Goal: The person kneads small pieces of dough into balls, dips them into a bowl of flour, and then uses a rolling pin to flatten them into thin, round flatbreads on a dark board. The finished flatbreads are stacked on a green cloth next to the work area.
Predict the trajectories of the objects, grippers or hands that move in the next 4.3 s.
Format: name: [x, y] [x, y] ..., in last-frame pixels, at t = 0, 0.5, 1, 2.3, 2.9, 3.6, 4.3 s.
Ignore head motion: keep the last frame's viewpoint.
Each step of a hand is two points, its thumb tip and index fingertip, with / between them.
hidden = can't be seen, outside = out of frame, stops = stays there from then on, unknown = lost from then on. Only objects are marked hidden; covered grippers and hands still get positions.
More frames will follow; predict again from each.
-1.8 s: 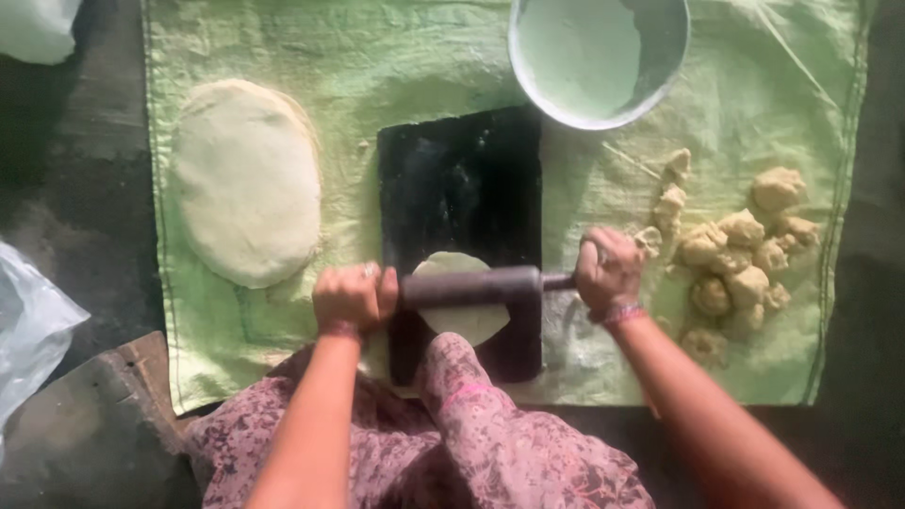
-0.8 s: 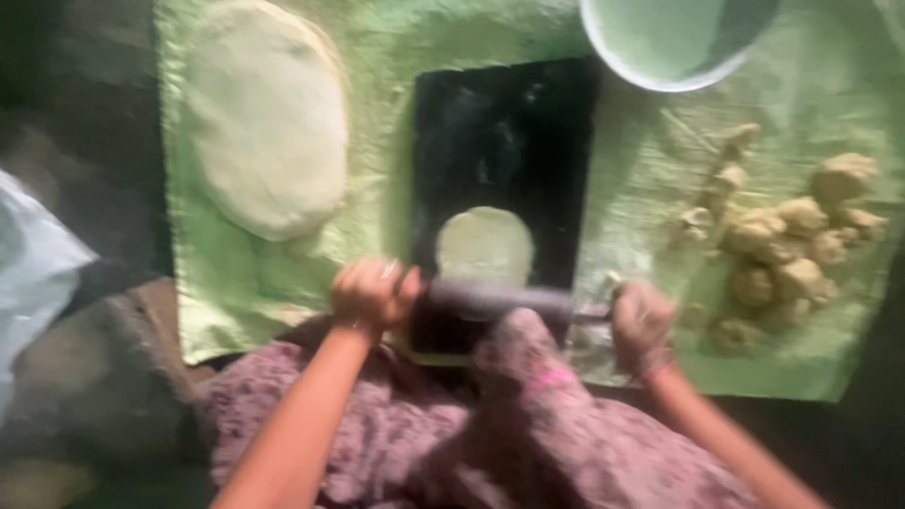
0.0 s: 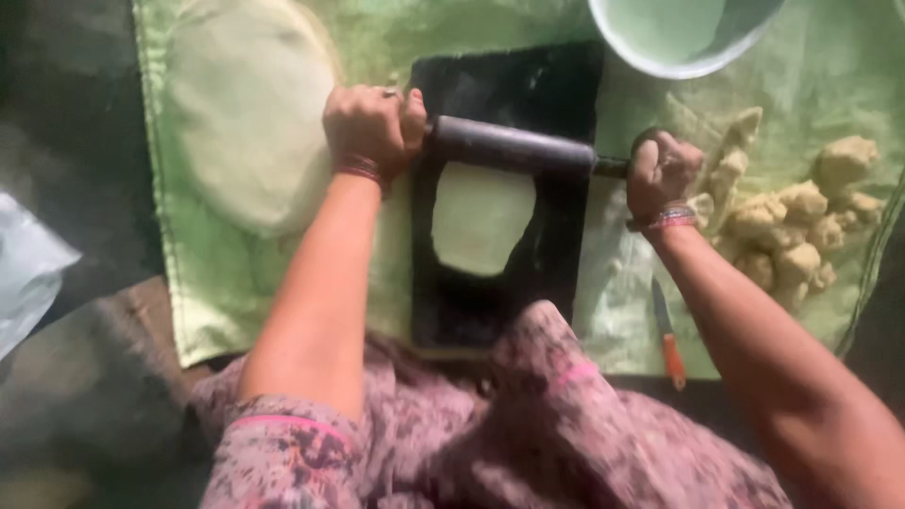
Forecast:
dark rolling pin: [512, 147] [480, 204] [494, 196] [524, 325] [535, 309] [533, 316] [503, 313]
flattened piece of dough: [482, 215] [482, 215] [482, 215] [484, 266] outside [526, 38] [465, 17]
left hand: [412, 116]/[394, 139] [372, 211]/[362, 230] [400, 173]/[384, 190] [430, 302]/[416, 315] [450, 270]/[443, 274] [439, 263]/[436, 268] [392, 275]/[380, 294]
right hand: [642, 176]/[645, 195] [619, 169]/[620, 176] [640, 181]/[637, 197] [492, 161]/[482, 122] outside [562, 103]/[542, 107] [582, 296]/[579, 287]

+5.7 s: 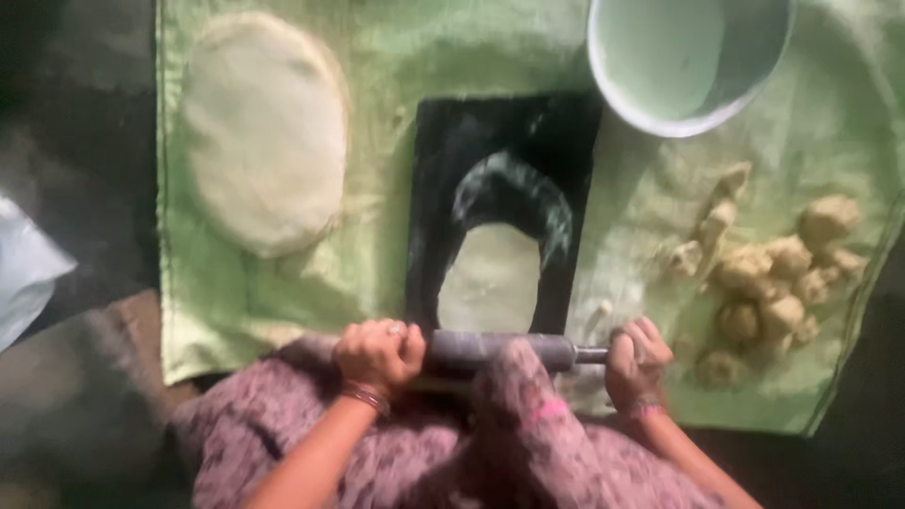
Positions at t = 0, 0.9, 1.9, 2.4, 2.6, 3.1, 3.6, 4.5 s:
dark rolling pin: [495, 352] [513, 146] [507, 284] [501, 321] [509, 333] [486, 327] [531, 134] hidden
flattened piece of dough: [491, 283] [491, 283] [491, 283] [491, 283] [491, 283] [491, 283] [491, 283] [576, 124]
left hand: [415, 316]/[402, 331] [429, 109]/[410, 125] [420, 252]/[402, 258] [423, 283]/[409, 290] [417, 274]/[398, 288] [416, 270]/[398, 278] [436, 90]/[419, 109] [441, 364]/[423, 369]
right hand: [624, 330]/[614, 336] [644, 186]/[644, 192] [641, 279]/[630, 294] [624, 332]/[619, 329] [639, 329]/[625, 338] [622, 316]/[619, 313] [655, 175]/[651, 190] [668, 89]/[643, 69]

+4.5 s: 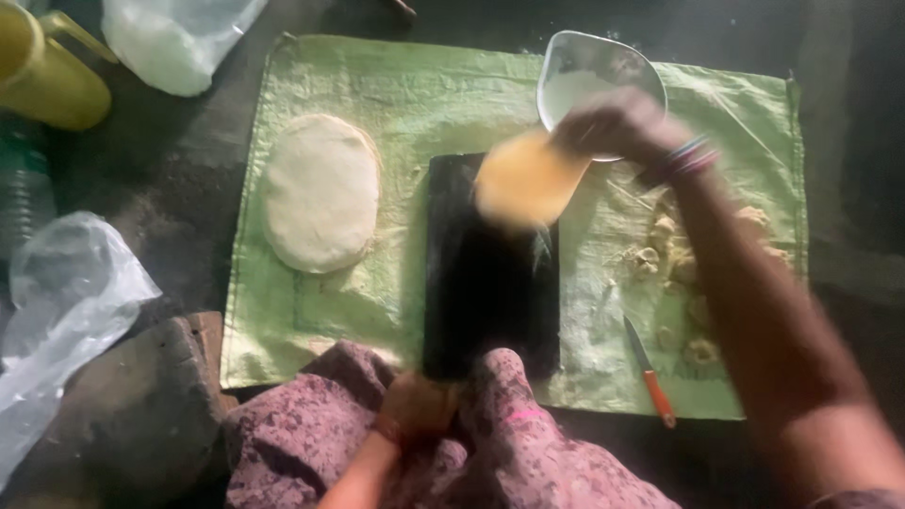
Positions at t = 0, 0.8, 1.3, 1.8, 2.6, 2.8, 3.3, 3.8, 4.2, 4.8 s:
dark rolling pin: hidden [468, 390] [488, 393] [508, 395] [515, 294] [521, 248] [516, 221] [516, 270] [515, 343] [507, 356]
flattened piece of dough: [527, 180] [575, 89] [478, 220] [507, 279] stops
left hand: [454, 390]/[439, 400] [467, 374]/[446, 391] [463, 373]/[447, 381] [440, 354]/[425, 368] [442, 251]/[429, 261] [454, 208]/[439, 220] [445, 192]/[431, 206] [442, 237]/[427, 253] [452, 309]/[438, 318] [444, 316]/[432, 323]
right hand: [571, 145]/[554, 136] [591, 76]/[586, 75] [518, 251]/[506, 242] [595, 402]/[591, 391] [618, 308]/[616, 317] [615, 275]/[611, 283] [613, 235]/[615, 237] [619, 268]/[618, 274] [625, 332]/[616, 342] [611, 347]/[609, 355]

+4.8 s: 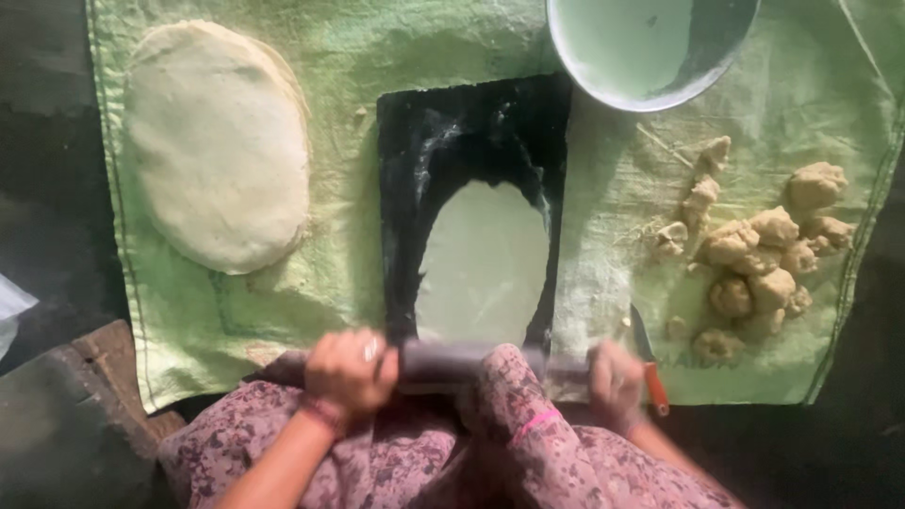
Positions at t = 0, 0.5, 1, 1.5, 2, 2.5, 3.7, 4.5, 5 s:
dark rolling pin: [474, 363] [502, 214] [537, 424] hidden hidden hidden [467, 319] [486, 313] [480, 307]
flattened piece of dough: [484, 271] [484, 271] [464, 283] [473, 313] [454, 122] [537, 263] [498, 286] stops
left hand: [392, 328]/[377, 334] [404, 163]/[389, 183] [411, 404]/[398, 417] [418, 419]/[403, 425] [421, 423]/[405, 429] [419, 410]/[405, 411] [383, 312]/[363, 268] [391, 278]/[378, 288] [384, 278]/[374, 294]
right hand: [602, 340]/[598, 347] [635, 226]/[632, 239] [505, 234]/[507, 195] [513, 231]/[499, 219] [454, 197]/[420, 155] [512, 343]/[491, 291] [604, 277]/[602, 276] [616, 282]/[607, 295] [591, 286]/[590, 279]

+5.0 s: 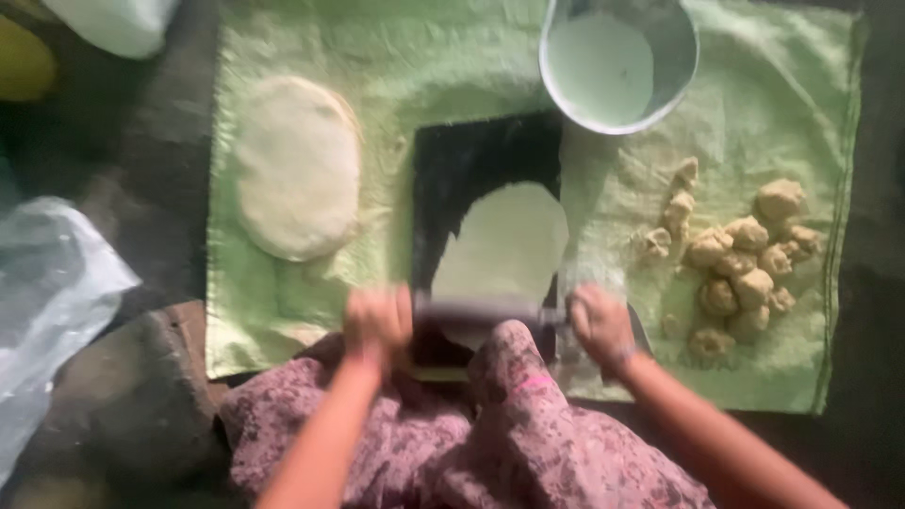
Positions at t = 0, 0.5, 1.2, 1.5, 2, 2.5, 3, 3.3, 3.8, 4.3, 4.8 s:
dark rolling pin: [482, 314] [441, 396] [479, 373] [500, 264] [503, 239] [482, 247] [459, 365] [449, 387] [452, 389] [465, 395] [486, 298]
flattened piece of dough: [499, 260] [467, 267] [469, 285] [469, 285] [469, 285] [469, 285] [477, 253] [470, 243] [480, 213] [485, 264] [485, 264]
left hand: [404, 286]/[395, 303] [425, 378]/[410, 392] [411, 344]/[402, 352] [436, 202]/[434, 173] [436, 171]/[441, 130] [423, 176]/[421, 136] [416, 344]/[410, 338] [436, 358]/[428, 357] [439, 362]/[428, 362] [443, 370]/[431, 384] [412, 299]/[399, 270]
right hand: [576, 297]/[575, 292] [491, 201]/[490, 194] [589, 374]/[585, 365] [617, 261]/[613, 262] [616, 253]/[612, 266] [596, 264]/[594, 266] [547, 294]/[546, 260] [521, 238]/[531, 224] [504, 219]/[502, 197] [543, 385]/[542, 349] [547, 238]/[541, 203]

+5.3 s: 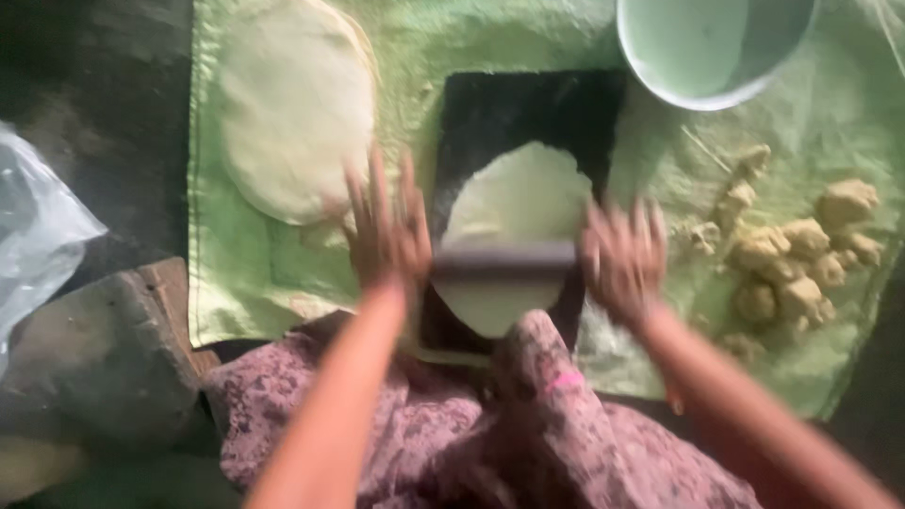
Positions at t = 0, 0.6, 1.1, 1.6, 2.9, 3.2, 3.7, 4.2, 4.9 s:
dark rolling pin: [503, 262] [492, 226] [495, 312] [528, 253] [535, 263] [500, 177] [471, 273] [454, 302] [495, 309]
flattened piece of dough: [512, 235] [512, 235] [512, 235] [512, 235] [512, 235] [512, 235] [512, 235] [513, 170] outside
left hand: [417, 200]/[404, 155] [395, 185]/[372, 143] [431, 332]/[424, 303] [449, 238]/[440, 188] [464, 257]/[457, 250] [401, 152]/[374, 129] [424, 256]/[415, 277] [434, 285]/[419, 297] [343, 221]/[368, 234]
right hand: [595, 244]/[597, 205] [572, 192]/[581, 145] [579, 320]/[587, 279] [611, 273]/[624, 229] [652, 230]/[656, 234] [622, 127]/[624, 129] [596, 217]/[601, 162] [580, 94]/[574, 88] [326, 62]/[274, 27]

